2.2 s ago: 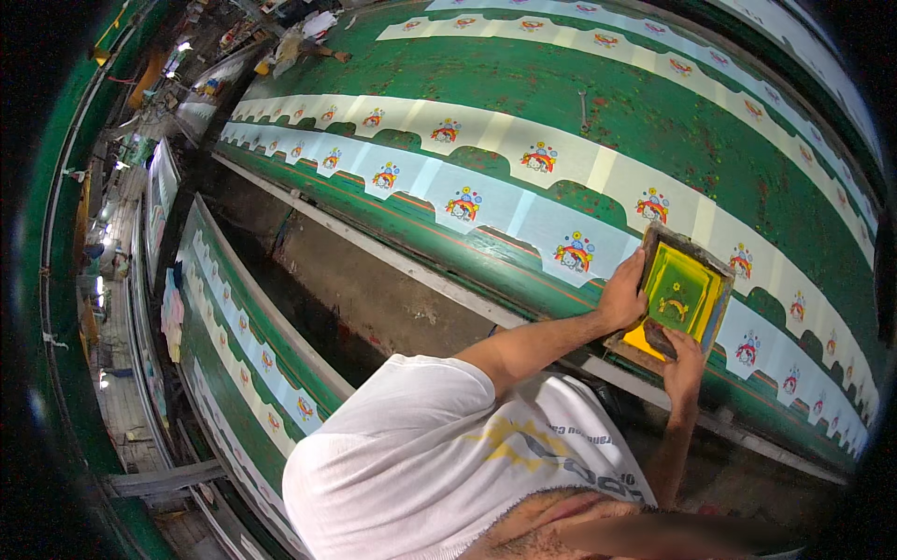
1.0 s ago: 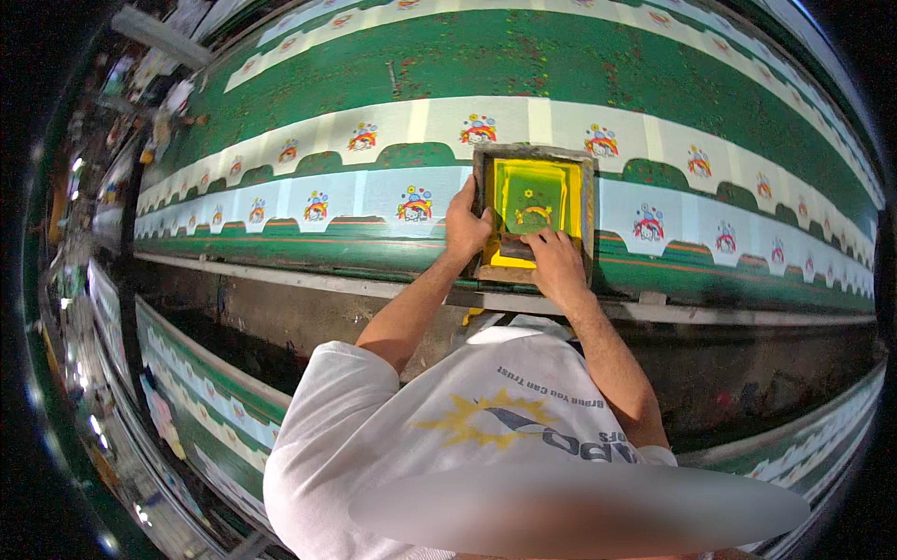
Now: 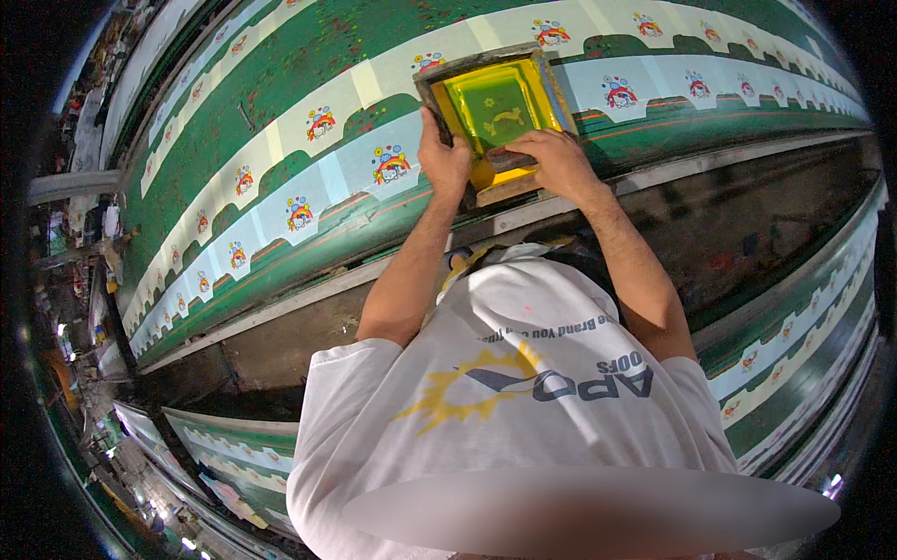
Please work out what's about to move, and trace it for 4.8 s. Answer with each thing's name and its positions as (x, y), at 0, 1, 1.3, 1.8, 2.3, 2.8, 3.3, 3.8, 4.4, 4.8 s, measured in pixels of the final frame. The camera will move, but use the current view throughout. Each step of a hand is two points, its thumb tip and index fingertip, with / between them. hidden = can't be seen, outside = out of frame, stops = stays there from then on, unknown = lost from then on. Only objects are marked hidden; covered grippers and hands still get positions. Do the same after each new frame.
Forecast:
wooden screen printing frame with yellow ink: (498, 120) (514, 125) (511, 121) (516, 127) (515, 121) (506, 122) (501, 127) (504, 122) (584, 97) (607, 97)
small dark wooden squeegee: (512, 158) (524, 163) (510, 124) (493, 81) (523, 155) (510, 163) (498, 159) (506, 164) (598, 135) (616, 129)
left hand: (455, 139)/(424, 112) (471, 139)/(438, 113) (471, 138)/(438, 110) (470, 142)/(441, 110) (470, 143)/(443, 111) (459, 149)/(434, 120) (452, 152)/(428, 122) (453, 150)/(428, 120) (536, 114)/(509, 83) (558, 110)/(528, 82)
right hand: (538, 164)/(511, 147) (550, 166)/(524, 150) (536, 130)/(510, 114) (507, 87)/(492, 74) (542, 160)/(519, 144) (535, 176)/(511, 154) (523, 168)/(504, 152) (528, 172)/(508, 153) (612, 145)/(595, 127) (633, 143)/(616, 123)

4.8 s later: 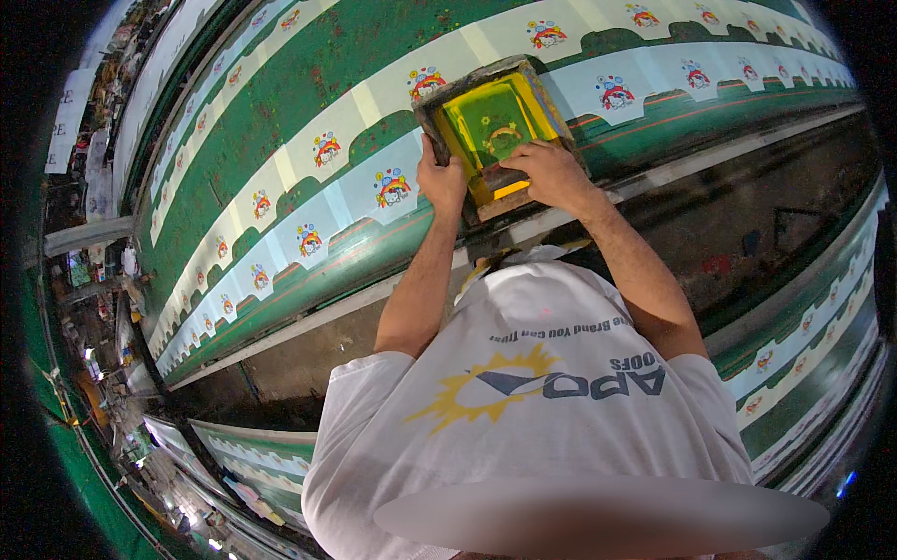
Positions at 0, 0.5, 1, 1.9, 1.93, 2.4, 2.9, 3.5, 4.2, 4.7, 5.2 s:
wooden screen printing frame with yellow ink: (500, 134) (500, 137) (505, 139) (503, 137) (504, 138) (502, 134) (599, 95) (604, 98) (603, 105) (608, 102) (610, 98)
small dark wooden squeegee: (506, 172) (511, 179) (490, 112) (520, 174) (520, 174) (513, 176) (617, 135) (615, 134) (592, 78) (596, 85) (622, 131)
left hand: (453, 158)/(421, 135) (458, 163)/(425, 140) (462, 158)/(426, 136) (463, 158)/(430, 136) (462, 158)/(429, 136) (459, 160)/(424, 137) (555, 117)/(521, 90) (556, 117)/(522, 94) (565, 120)/(529, 94) (568, 119)/(533, 92) (568, 113)/(533, 89)
right hand: (528, 183)/(506, 165) (537, 183)/(508, 167) (505, 116)/(486, 102) (547, 181)/(518, 163) (547, 180)/(518, 163) (541, 185)/(515, 165) (641, 146)/(614, 125) (639, 147)/(616, 124) (607, 88)/(589, 69) (612, 94)/(594, 81) (641, 142)/(619, 122)

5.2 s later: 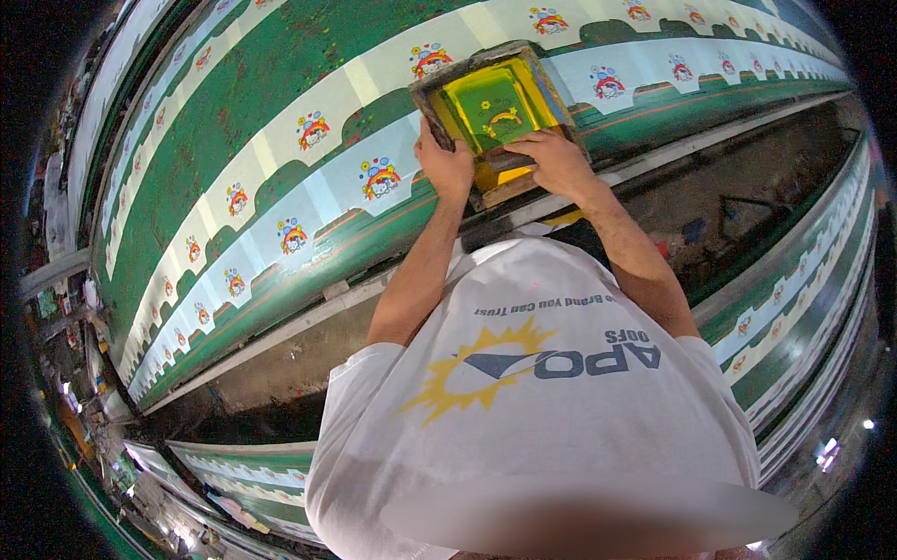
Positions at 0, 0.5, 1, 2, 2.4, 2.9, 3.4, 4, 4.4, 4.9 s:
wooden screen printing frame with yellow ink: (500, 120) (557, 96) (593, 89) (589, 92) (597, 91) (598, 87) (647, 71) (668, 72) stops
small dark wooden squeegee: (512, 157) (572, 136) (604, 123) (582, 78) (578, 56) (612, 121) (658, 108) (679, 102) (683, 105) (650, 43)
left hand: (457, 141)/(419, 119) (517, 119)/(479, 88) (546, 104)/(514, 77) (556, 106)/(524, 78) (560, 106)/(526, 77) (559, 104)/(525, 76) (613, 87)/(587, 54) (637, 80)/(610, 52) stops
right hand: (533, 166)/(508, 147) (597, 148)/(569, 125) (622, 140)/(606, 116) (602, 87)/(583, 68) (590, 64)/(576, 50) (631, 129)/(608, 110) (679, 118)/(658, 98) (692, 112)/(679, 93) (695, 114)/(681, 96) (659, 51)/(647, 37)

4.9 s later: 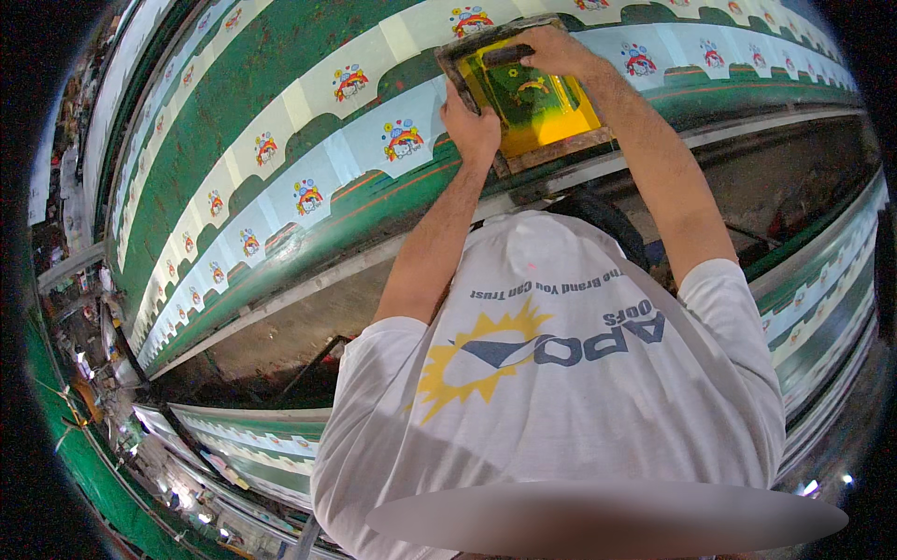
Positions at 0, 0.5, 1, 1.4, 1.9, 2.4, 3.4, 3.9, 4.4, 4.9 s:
wooden screen printing frame with yellow ink: (526, 94) (521, 93) (515, 98) (514, 92) (536, 83) (627, 63) (624, 69) (624, 69) (624, 68) (637, 63)
small dark wooden squeegee: (509, 55) (525, 106) (513, 129) (511, 131) (533, 122) (639, 97) (622, 63) (605, 27) (643, 100) (650, 99)
left hand: (484, 109)/(445, 82) (484, 110)/(447, 85) (467, 115)/(437, 92) (466, 112)/(435, 90) (489, 104)/(454, 77) (588, 72)/(556, 44) (590, 75)/(560, 48) (589, 77)/(555, 49) (588, 78)/(555, 50) (597, 76)/(567, 44)
right hand: (522, 62)/(507, 46) (548, 113)/(527, 92) (545, 137)/(520, 115) (542, 140)/(518, 118) (567, 129)/(541, 112) (657, 107)/(637, 86) (641, 74)/(623, 52) (617, 33)/(603, 19) (662, 111)/(642, 87) (673, 110)/(652, 85)

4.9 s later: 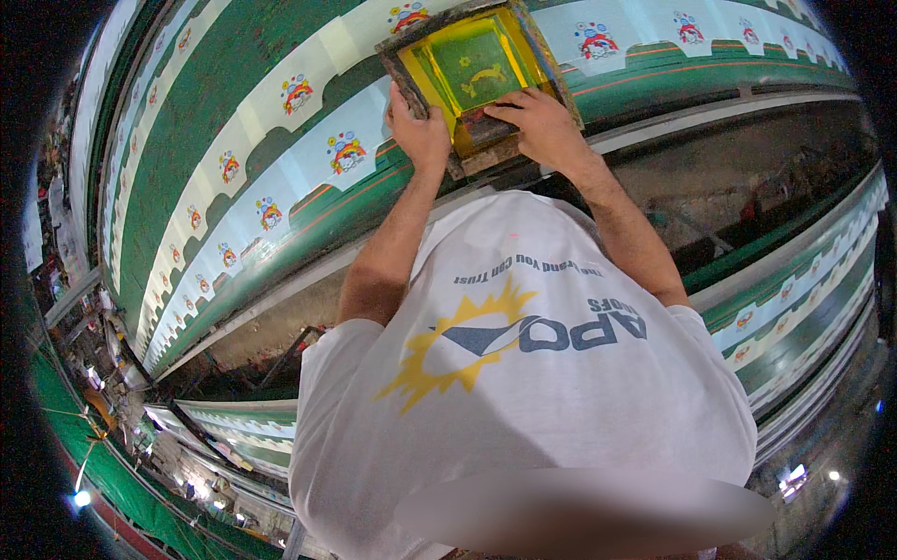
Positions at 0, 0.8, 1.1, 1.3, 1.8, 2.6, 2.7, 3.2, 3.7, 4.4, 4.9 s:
wooden screen printing frame with yellow ink: (478, 80) (580, 45) (577, 46) (578, 46) (581, 48) (585, 58) (583, 51) (587, 49) (651, 33) (674, 32) (659, 31)
small dark wooden squeegee: (491, 125) (590, 83) (586, 87) (589, 86) (603, 94) (571, 23) (588, 51) (608, 86) (670, 73) (692, 66) (689, 51)
left hand: (435, 106)/(395, 82) (527, 65)/(487, 37) (524, 65)/(484, 39) (525, 65)/(485, 38) (529, 66)/(488, 40) (543, 67)/(504, 39) (546, 65)/(506, 38) (546, 65)/(508, 36) (615, 46)/(582, 11) (633, 40)/(600, 8) (631, 37)/(599, 8)
right hand: (527, 129)/(492, 107) (617, 94)/(591, 68) (612, 97)/(589, 71) (614, 98)/(590, 71) (622, 107)/(601, 78) (588, 29)/(568, 12) (608, 57)/(585, 38) (635, 101)/(607, 75) (691, 91)/(671, 63) (710, 79)/(693, 54) (708, 62)/(687, 39)

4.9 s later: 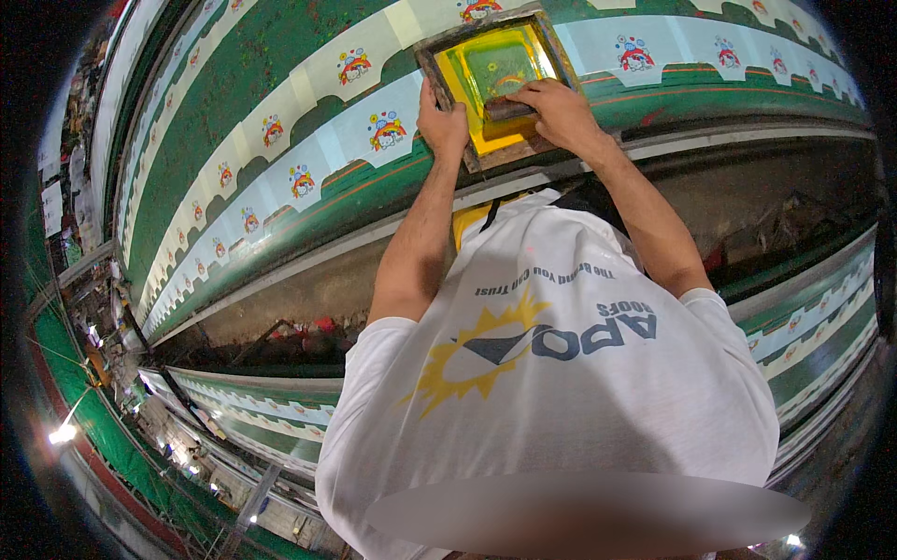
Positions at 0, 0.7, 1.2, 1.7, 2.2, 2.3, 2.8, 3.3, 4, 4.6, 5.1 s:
wooden screen printing frame with yellow ink: (502, 84) (503, 92) (501, 90) (500, 89) (504, 92) (506, 91) (502, 89) (508, 89) (507, 87) (556, 70) (617, 58)
small dark wooden squeegee: (512, 106) (471, 53) (492, 121) (497, 121) (494, 41) (497, 41) (520, 111) (509, 92) (527, 122) (575, 112) (637, 101)
left hand: (459, 102)/(424, 78) (460, 102)/(424, 82) (441, 95)/(425, 80) (442, 96)/(429, 80) (442, 96)/(428, 80) (442, 95)/(428, 79) (445, 95)/(430, 79) (452, 94)/(439, 78) (454, 91)/(440, 74) (511, 86)/(479, 54) (578, 68)/(545, 37)
right hand: (544, 113)/(510, 91) (499, 61)/(468, 41) (516, 116)/(489, 105) (528, 116)/(495, 104) (528, 51)/(497, 33) (528, 49)/(497, 31) (546, 128)/(525, 98) (536, 94)/(508, 78) (549, 131)/(523, 108) (599, 130)/(575, 100) (665, 113)/(639, 88)

